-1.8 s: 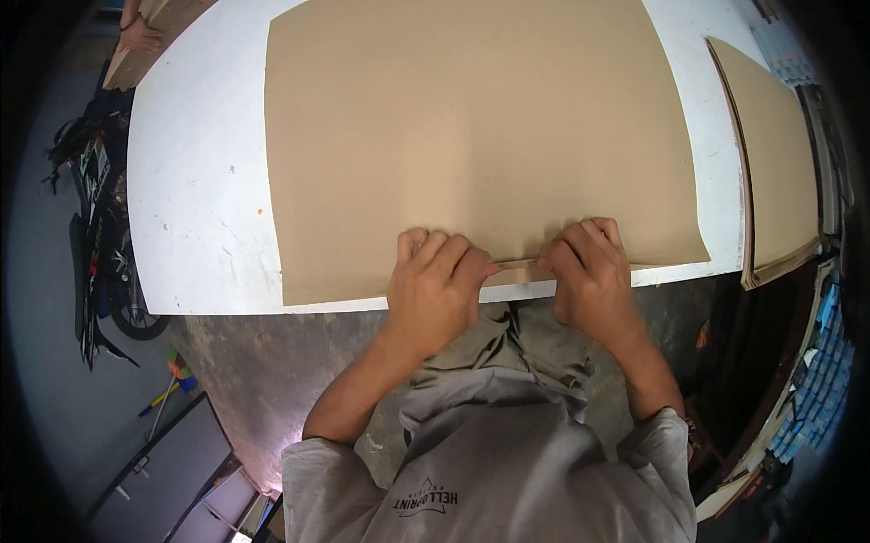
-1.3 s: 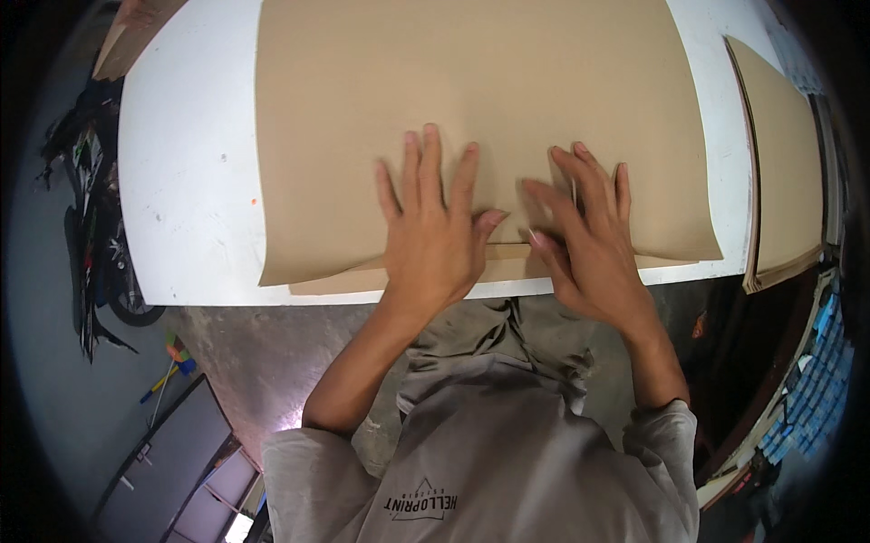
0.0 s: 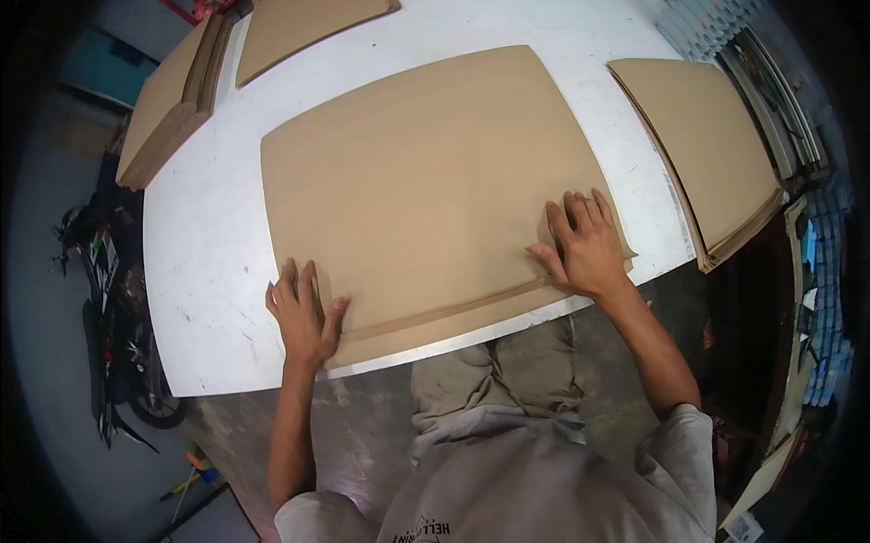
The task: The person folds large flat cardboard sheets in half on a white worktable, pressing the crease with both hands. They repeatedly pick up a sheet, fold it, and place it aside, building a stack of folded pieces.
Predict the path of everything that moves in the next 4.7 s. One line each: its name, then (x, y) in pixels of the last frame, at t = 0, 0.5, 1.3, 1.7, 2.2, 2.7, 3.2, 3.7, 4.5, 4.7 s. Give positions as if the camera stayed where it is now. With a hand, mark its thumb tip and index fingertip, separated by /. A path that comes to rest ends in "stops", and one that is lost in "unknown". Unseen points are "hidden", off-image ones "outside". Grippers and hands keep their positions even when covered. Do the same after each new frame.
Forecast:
brown cardboard sheet: (432, 190) (431, 189) (574, 181) (656, 142) (664, 157) (680, 135) (688, 139) (689, 141) (654, 100) (611, 82)
stack of folded cardboard sheets: (704, 149) (704, 149) (704, 149) (704, 149) (704, 149) (704, 149) (704, 149) (699, 153) (662, 121) (611, 104)
left hand: (340, 299)/(306, 263) (326, 297)/(304, 265) (497, 360)/(496, 342) (441, 347)/(428, 322) (406, 352)/(396, 335) (422, 333)/(418, 316) (401, 341)/(394, 326) (415, 345)/(409, 332) (486, 336)/(473, 308) (417, 244)/(456, 215)
right hand: (537, 243)/(553, 202) (568, 210)/(575, 178) (637, 240)/(644, 231) (739, 200)/(745, 206) (744, 222)/(745, 225) (751, 202)/(755, 208) (755, 201)/(767, 228) (735, 212)/(735, 220) (736, 188)/(736, 173) (701, 168)/(700, 146)

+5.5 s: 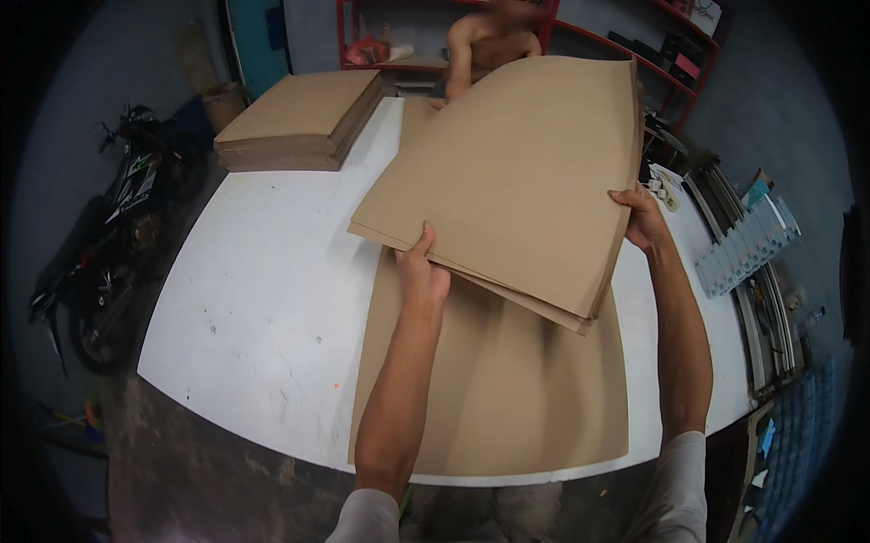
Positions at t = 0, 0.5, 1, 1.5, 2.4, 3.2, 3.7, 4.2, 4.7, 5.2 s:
brown cardboard sheet: (519, 179) (471, 179) (468, 143) (468, 143) hidden hidden hidden hidden hidden hidden
stack of folded cardboard sheets: (517, 187) (471, 186) (466, 149) (466, 149) hidden hidden hidden hidden hidden hidden
brown cardboard sheet: (492, 380) (492, 380) (492, 380) (484, 368) (492, 364) (484, 381) (480, 386) (476, 377) (484, 367) (486, 360)
stack of flat cardboard sheets: (492, 380) (492, 380) (492, 380) (491, 374) (512, 388) (512, 388) hidden hidden hidden hidden
left hand: (430, 227)/(411, 211) (399, 182)/(381, 173) (430, 351)/(430, 317) (364, 467)/(351, 435) (483, 477)/(489, 460) (484, 479)/(489, 470) (495, 461)/(496, 428) (495, 443)/(493, 407) (426, 414)/(418, 376) (399, 405)/(395, 377)
right hand: (613, 191)/(603, 174) (577, 170)/(565, 170) (581, 365)/(585, 344) (603, 463)/(612, 431) (520, 474)/(523, 460) (525, 477)/(526, 468) (522, 464)/(530, 453) (496, 426)/(508, 388) (476, 416)/(507, 385) (481, 415)/(511, 385)

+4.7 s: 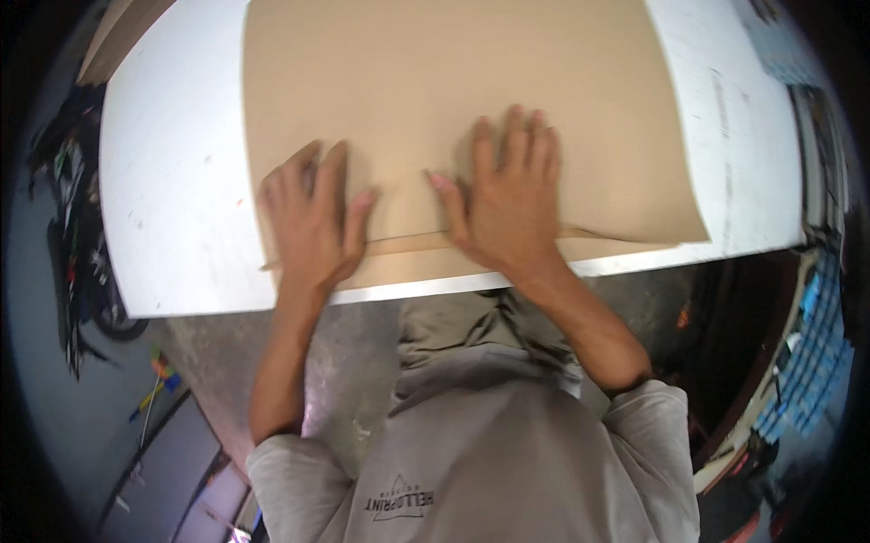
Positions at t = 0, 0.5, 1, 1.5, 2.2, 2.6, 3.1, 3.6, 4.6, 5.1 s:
brown cardboard sheet: (462, 102) (450, 100) (433, 108) (472, 88) (502, 91) (498, 81) (466, 92) (431, 108) (437, 115) (448, 122)
left hand: (368, 192)/(339, 141) (328, 191)/(311, 155) (413, 189)/(357, 158) (370, 164)/(334, 125) (357, 169)/(324, 131) (364, 161)/(334, 129) (406, 280)/(391, 250) (408, 295)/(389, 266) (392, 193)/(365, 159) (392, 183)/(362, 153)
right hand: (442, 178)/(486, 121) (452, 174)/(493, 120) (448, 165)/(489, 120) (441, 182)/(480, 133) (607, 155)/(623, 122) (593, 139)/(614, 111) (560, 248)/(563, 234) (535, 246)/(533, 238) (427, 234)/(434, 222) (424, 233)/(437, 223)

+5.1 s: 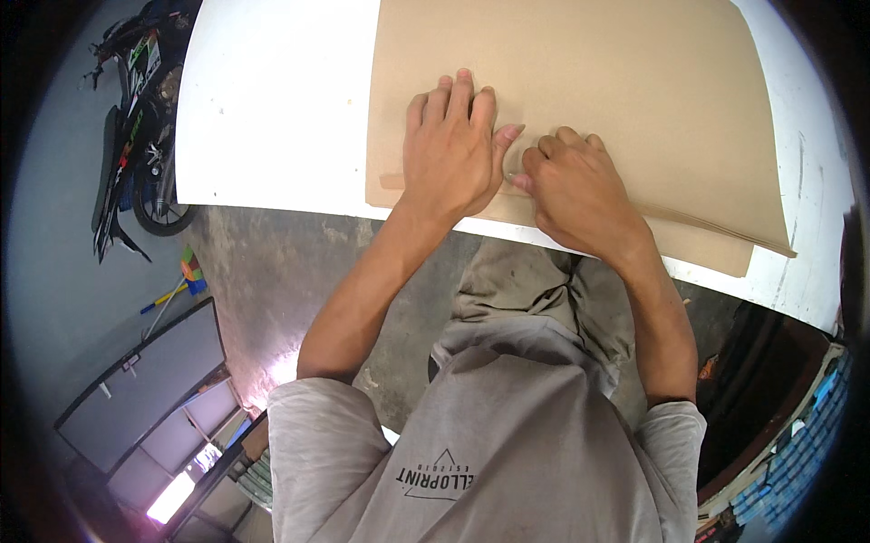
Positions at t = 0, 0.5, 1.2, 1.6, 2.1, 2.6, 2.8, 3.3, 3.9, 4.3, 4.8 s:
brown cardboard sheet: (578, 88) (572, 99) (580, 87) (576, 83) (573, 75) (551, 89) (545, 94) (526, 103) (531, 106) (524, 104) (510, 112)
left hand: (509, 128)/(486, 91) (515, 124)/(486, 69) (455, 102)/(433, 71) (389, 88)/(386, 66) (411, 139)/(406, 138) (408, 166)/(401, 161) (411, 164)/(403, 162) (415, 171)/(407, 166) (413, 170)/(406, 166) (407, 216)/(401, 211) (407, 208)/(397, 200)
right hand: (526, 184)/(539, 179) (528, 184)/(538, 170) (522, 178)/(546, 166) (446, 108)/(471, 71) (449, 111)/(471, 83) (459, 172)/(455, 172) (472, 168)/(464, 167) (477, 173)/(468, 173) (463, 175)/(462, 170) (474, 231)/(458, 212) (473, 219)/(459, 206)

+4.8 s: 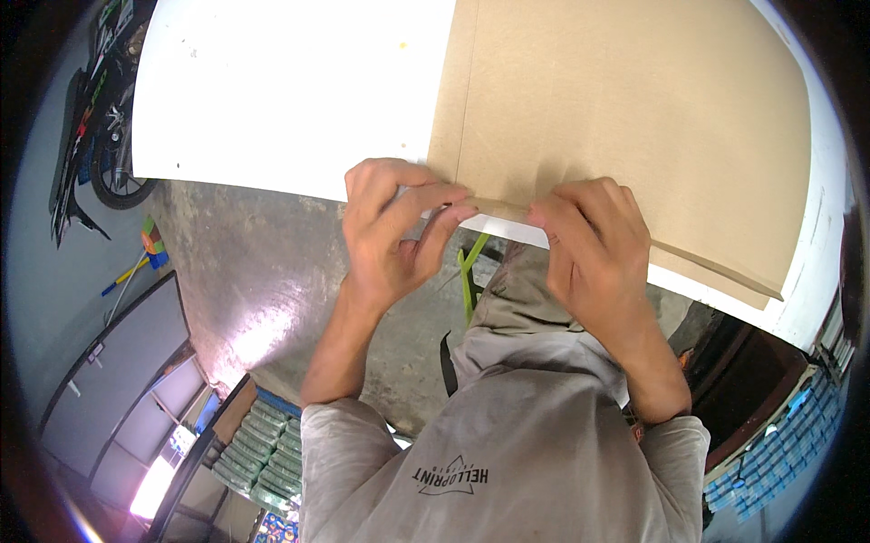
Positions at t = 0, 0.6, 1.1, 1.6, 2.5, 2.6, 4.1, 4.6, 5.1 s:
brown cardboard sheet: (625, 115) (700, 130) (739, 130) (761, 151) (768, 175) (769, 178) (211, 38) (236, 12) (236, 12)
stack of flat cardboard sheets: hidden hidden hidden hidden hidden hidden (664, 67) (665, 88) (672, 99)
left hand: (461, 204)/(454, 194) (559, 119)/(536, 58) (585, 107)/(569, 51) (580, 104)/(553, 48) (589, 203)/(592, 177) (592, 206)/(597, 184) outside (449, 198)/(435, 145) (434, 191)/(417, 148)
right hand: (551, 231)/(542, 216) (534, 174)/(564, 146) (669, 150)/(702, 107) (752, 197)/(769, 171) (775, 206)/(777, 205) (775, 208)/(779, 208) (727, 283)/(734, 277) (738, 296)/(757, 279) (739, 292)/(760, 278)

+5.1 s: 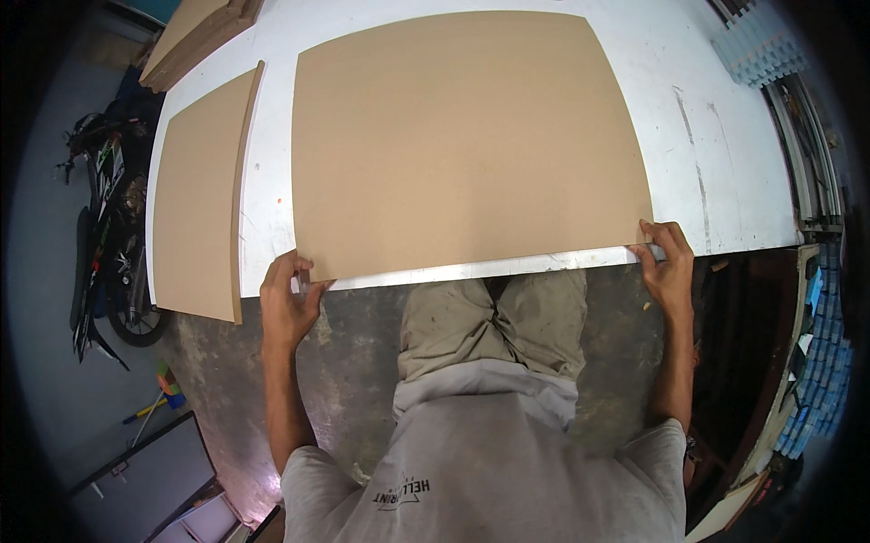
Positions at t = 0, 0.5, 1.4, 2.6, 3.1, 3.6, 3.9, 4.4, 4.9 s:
stack of flat cardboard sheets: (465, 143) (466, 138) (469, 143) (444, 28) (449, 33) (472, 140) (469, 151) (471, 159) (468, 162)
left hand: (327, 281)/(305, 256) (309, 207)/(303, 219) (308, 193)/(313, 192) (271, 189)/(254, 175) (275, 176)/(266, 162) (308, 166)/(308, 167) (328, 181)/(309, 186) (466, 297)/(465, 281) (466, 300)/(466, 286)
right hand: (636, 244)/(648, 216) (636, 175)/(641, 198) (649, 166)/(647, 182) (669, 163)/(686, 141) (661, 156)/(679, 135) (633, 151)/(633, 136) (621, 165)/(637, 158) (524, 291)/(523, 279) (527, 291)/(522, 281)

